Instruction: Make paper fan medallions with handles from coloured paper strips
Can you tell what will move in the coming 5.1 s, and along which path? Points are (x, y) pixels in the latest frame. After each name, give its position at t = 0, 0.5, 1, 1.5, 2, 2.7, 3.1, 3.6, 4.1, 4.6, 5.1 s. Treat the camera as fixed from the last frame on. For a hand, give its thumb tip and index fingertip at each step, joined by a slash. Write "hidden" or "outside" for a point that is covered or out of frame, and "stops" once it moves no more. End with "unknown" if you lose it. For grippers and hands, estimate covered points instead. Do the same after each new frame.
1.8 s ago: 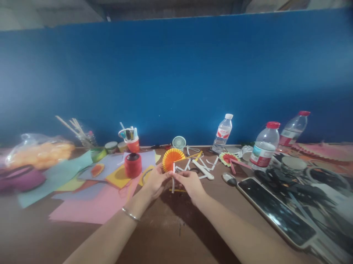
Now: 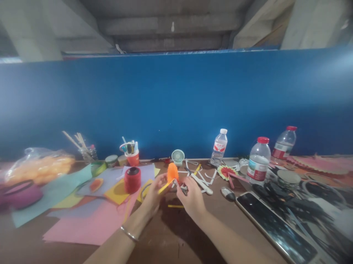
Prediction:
orange and yellow pleated paper fan: (173, 175) (162, 201) (162, 206) (170, 197) (169, 196) (164, 197) (162, 197) (161, 197) (165, 198) (167, 202) (163, 198)
black-handled scissors: hidden hidden hidden (187, 191) (187, 191) (184, 189) (184, 189) (184, 190) (184, 190) (187, 180) (183, 184)
right hand: (181, 187)/(179, 187) (177, 192)/(175, 192) (180, 190)/(177, 191) (196, 181)/(192, 178) (206, 186)/(205, 184) (188, 189)/(188, 188) (190, 188)/(189, 192) (190, 191)/(192, 189) (195, 194)/(193, 193) (187, 188)/(190, 185) (187, 189)/(190, 184)

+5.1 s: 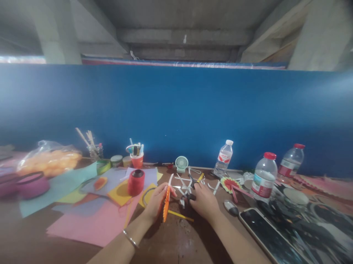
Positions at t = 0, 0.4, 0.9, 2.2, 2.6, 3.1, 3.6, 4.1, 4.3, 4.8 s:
orange and yellow pleated paper fan: (167, 203) (171, 205) (161, 199) (167, 205) (165, 205) stops
black-handled scissors: (189, 191) (190, 192) (192, 185) (192, 188) (188, 207) stops
left hand: (170, 187)/(173, 195) (175, 189)/(177, 194) (166, 186)/(167, 189) (172, 189)/(173, 198) (172, 189)/(173, 195) (175, 191)/(175, 201) stops
right hand: (190, 197)/(193, 192) (196, 196)/(194, 188) (191, 191)/(193, 192) (186, 197)/(189, 195) (183, 214)/(188, 212) (184, 215)/(193, 218) (183, 214)/(194, 220) (184, 213)/(194, 221) (183, 213)/(194, 220) (183, 213)/(195, 218)

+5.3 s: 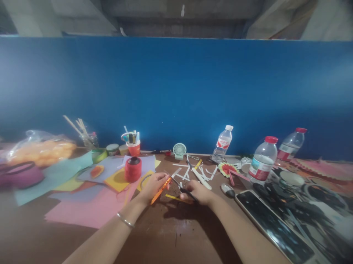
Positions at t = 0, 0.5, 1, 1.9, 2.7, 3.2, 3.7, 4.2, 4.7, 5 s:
orange and yellow pleated paper fan: (161, 191) (160, 191) (157, 188) (159, 186) (172, 182) (174, 184) (175, 187) stops
black-handled scissors: (183, 190) (182, 190) (189, 177) (190, 176) hidden hidden hidden hidden hidden hidden
right hand: (180, 197)/(191, 201) (180, 199)/(193, 199) (188, 185)/(192, 179) (172, 189)/(171, 186) (183, 179)/(178, 177) (180, 181)/(176, 181) stops

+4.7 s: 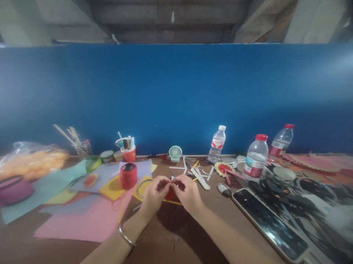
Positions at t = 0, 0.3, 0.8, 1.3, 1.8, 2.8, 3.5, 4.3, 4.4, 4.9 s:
left hand: (168, 184)/(169, 183) (169, 185)/(170, 184) (169, 187)/(170, 186) (168, 187)/(170, 186) (168, 187)/(170, 186) (168, 187)/(170, 187) (168, 187)/(169, 188) (162, 180)/(162, 180) (161, 179)/(161, 178) (161, 178)/(160, 178)
right hand: (174, 185)/(172, 186) (175, 186)/(174, 187) (174, 188)/(175, 188) (174, 187)/(173, 187) (172, 188)/(172, 189) (174, 188)/(173, 188) (173, 188)/(173, 187) (176, 188)/(176, 188) (177, 186)/(178, 187) (194, 170)/(193, 166)

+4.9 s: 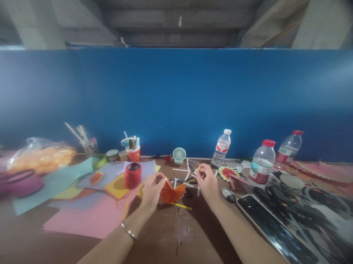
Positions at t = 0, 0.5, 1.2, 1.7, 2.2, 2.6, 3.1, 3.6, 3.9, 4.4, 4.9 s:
left hand: (165, 179)/(164, 179) (169, 182)/(170, 182) (171, 184)/(172, 184) (171, 185)/(173, 184) (173, 187)/(176, 187) (171, 183)/(172, 182) (169, 181)/(168, 180) (170, 180)/(169, 180) (169, 179)/(168, 178) (170, 181)/(169, 180) (175, 184)/(174, 180)
right hand: (198, 173)/(197, 169) (178, 186)/(177, 185) (178, 183)/(177, 184) (177, 185)/(177, 184) (175, 187)/(179, 185) (181, 179)/(182, 181) (178, 187)/(173, 187) (177, 186)/(174, 185) (182, 181)/(177, 183) (180, 184)/(178, 185) (181, 184)/(179, 187)

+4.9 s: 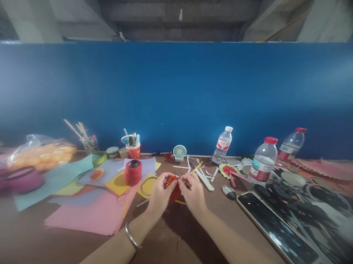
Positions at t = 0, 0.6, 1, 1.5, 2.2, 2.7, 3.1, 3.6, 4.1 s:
orange and yellow pleated paper fan: (174, 186) (173, 187) (172, 187) (172, 188) (173, 188) (176, 181) (177, 182) (175, 178) (175, 179)
left hand: (176, 181)/(174, 177) (171, 177)/(168, 175) (170, 177)/(168, 175) (171, 177)/(168, 175) (171, 177)/(168, 176) (170, 176)/(168, 173) (169, 176)/(168, 171) (170, 179)/(171, 179) (174, 180)/(174, 182)
right hand: (181, 181)/(180, 184) (181, 183)/(178, 184) (180, 183)/(178, 183) (181, 184)/(178, 185) (179, 184)/(176, 183) (180, 190)/(178, 183) (180, 184)/(180, 176) (183, 186)/(177, 182) (181, 184)/(176, 181)

